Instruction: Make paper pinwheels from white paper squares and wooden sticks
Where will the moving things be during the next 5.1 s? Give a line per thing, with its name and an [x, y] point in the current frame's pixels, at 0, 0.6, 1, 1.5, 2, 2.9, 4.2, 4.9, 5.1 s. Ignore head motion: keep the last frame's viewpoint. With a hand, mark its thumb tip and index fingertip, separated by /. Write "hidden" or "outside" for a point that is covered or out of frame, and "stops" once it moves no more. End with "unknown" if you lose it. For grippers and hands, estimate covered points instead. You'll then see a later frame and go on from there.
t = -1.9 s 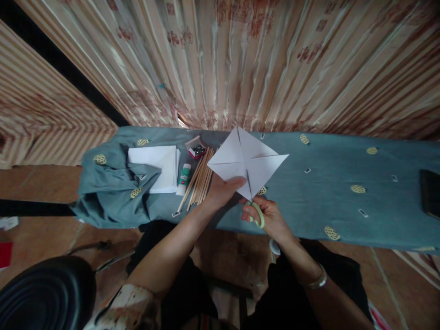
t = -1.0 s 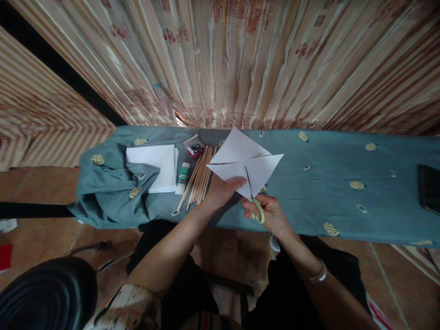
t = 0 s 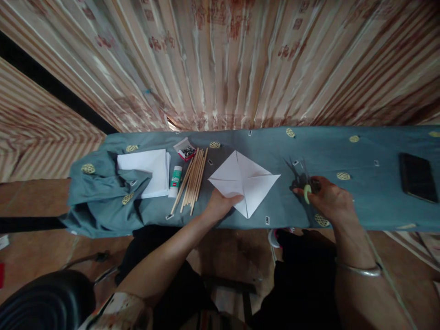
white glue stick cap: [173, 192] [173, 192] [173, 192] [173, 192] [173, 192] [173, 192] [173, 192] [181, 193] [184, 193]
left hand: [244, 196]/[237, 183] [236, 190]/[242, 180] [247, 206]/[248, 192] [246, 206]/[247, 193] [246, 206]/[248, 193] [221, 192]/[224, 191] [174, 166]/[179, 162] [181, 179]/[177, 166] [182, 184]/[176, 170]
right hand: [295, 187]/[310, 180] [303, 187]/[310, 177] [255, 181]/[262, 166] [261, 182]/[263, 167] [285, 180]/[284, 166] [255, 177]/[254, 168] [244, 177]/[243, 166] [251, 177]/[247, 168] [250, 177]/[247, 168]

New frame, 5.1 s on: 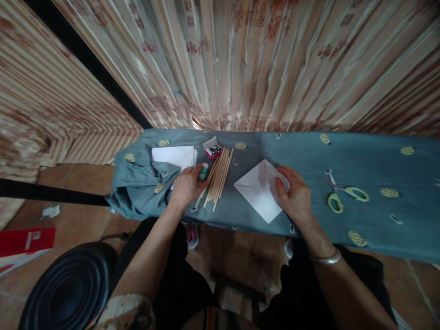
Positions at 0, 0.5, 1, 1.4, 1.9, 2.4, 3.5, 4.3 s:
green and white glue stick: [203, 173] [223, 171] [267, 178] [288, 173] [294, 180] [297, 178] [283, 178] [277, 177]
white glue stick cap: [212, 188] [223, 189] [254, 188] [253, 182] hidden hidden [207, 173] [207, 173]
left hand: [207, 180]/[202, 166] [227, 171]/[228, 165] [260, 184]/[262, 189] [260, 184]/[260, 181] [211, 172]/[217, 165] [228, 177]/[234, 172] [270, 217]/[273, 200] [269, 215]/[273, 200]
right hand: [278, 180]/[274, 171] [263, 180]/[260, 173] [276, 171]/[266, 170] [293, 167]/[284, 171] [302, 174]/[296, 176] [302, 174]/[302, 178] [276, 177]/[281, 180] [267, 179]/[273, 179]

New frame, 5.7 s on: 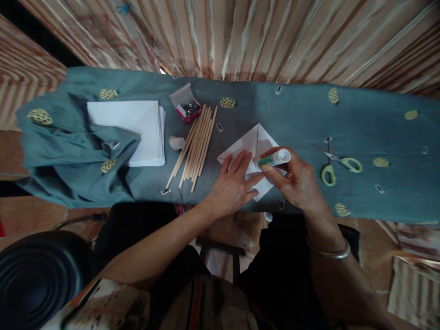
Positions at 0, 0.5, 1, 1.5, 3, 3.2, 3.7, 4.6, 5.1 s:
green and white glue stick: [274, 159] [275, 154] [272, 152] [269, 152] [260, 149] [246, 152] [243, 156] [237, 163] [175, 139]
white glue stick cap: [177, 143] [177, 143] [177, 143] [177, 143] [189, 143] [212, 156] [214, 157] [217, 165] [161, 148]
left hand: [257, 194]/[264, 174] [256, 193]/[262, 176] [256, 193]/[263, 175] [256, 194]/[263, 174] [190, 153]/[192, 135] [214, 165]/[215, 153] [215, 164]/[218, 152] [220, 171]/[226, 161] [166, 149]/[164, 139]
right hand: [262, 167]/[264, 159] [262, 162]/[266, 154] [260, 160]/[263, 153] [258, 162]/[259, 155] [264, 148]/[258, 146] [255, 152]/[253, 148] [248, 157]/[250, 151] [241, 164]/[242, 159] [267, 156]/[263, 148]

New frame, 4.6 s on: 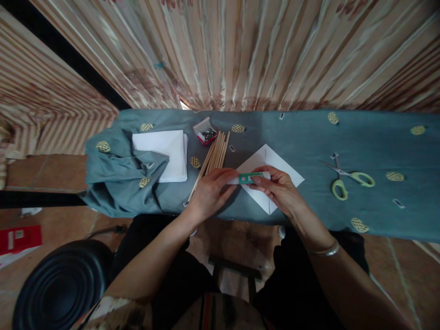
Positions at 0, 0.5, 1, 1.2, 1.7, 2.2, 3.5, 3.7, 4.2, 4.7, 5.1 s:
green and white glue stick: [250, 178] [196, 158] [200, 161] stops
white glue stick cap: [233, 180] [186, 166] [194, 174] stops
left hand: [236, 185]/[240, 176] [190, 166]/[188, 159] [236, 191]/[237, 183] [258, 205]/[263, 196] [259, 204]/[262, 193] [263, 193]/[263, 192] [261, 188]/[264, 187] stops
right hand: [253, 179]/[254, 174] [276, 172]/[272, 165] [294, 179]/[285, 172] [287, 187]/[273, 180] [286, 187]/[273, 181] [284, 187]/[274, 184] [271, 185]/[270, 188] [272, 185]/[270, 188] [277, 185]/[267, 177] [275, 186]/[264, 176] [272, 188]/[261, 177]

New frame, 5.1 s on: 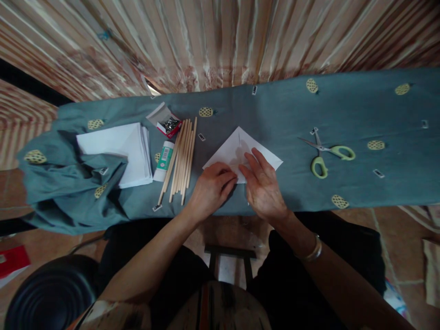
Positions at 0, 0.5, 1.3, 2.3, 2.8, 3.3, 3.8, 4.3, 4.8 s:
white paper square with diagonal slits: [242, 162] [243, 163] [237, 169] stops
left hand: [236, 180]/[238, 179] [236, 184]/[237, 179] [240, 202]/[238, 192] [235, 197]/[242, 188] [235, 196]/[240, 190] stops
right hand: [248, 178]/[235, 167] [265, 165]/[258, 144] [259, 169]/[264, 157] [244, 177]/[243, 179] [242, 177]/[242, 178] [243, 178]/[241, 179] [244, 178]/[241, 179] [244, 179]/[233, 173] [243, 180]/[229, 173]

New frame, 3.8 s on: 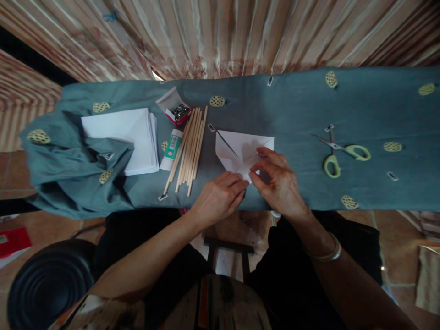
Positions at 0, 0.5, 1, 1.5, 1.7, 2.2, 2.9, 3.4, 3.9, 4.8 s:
left hand: [245, 191]/[249, 186] [244, 191]/[249, 186] [244, 191]/[248, 186] [245, 192]/[247, 186] [244, 192]/[247, 186] [225, 177]/[233, 174] [243, 184]/[242, 182] [245, 193]/[245, 192] [246, 196]/[245, 194] [244, 197]/[249, 188]
right hand: [253, 172]/[249, 173] [253, 173]/[242, 166] [253, 174]/[238, 166] [250, 180]/[236, 166] [267, 170]/[250, 153] [271, 148]/[268, 137] [276, 160]/[272, 153] [278, 190]/[262, 182] [263, 177]/[260, 178] [249, 171]/[251, 171]

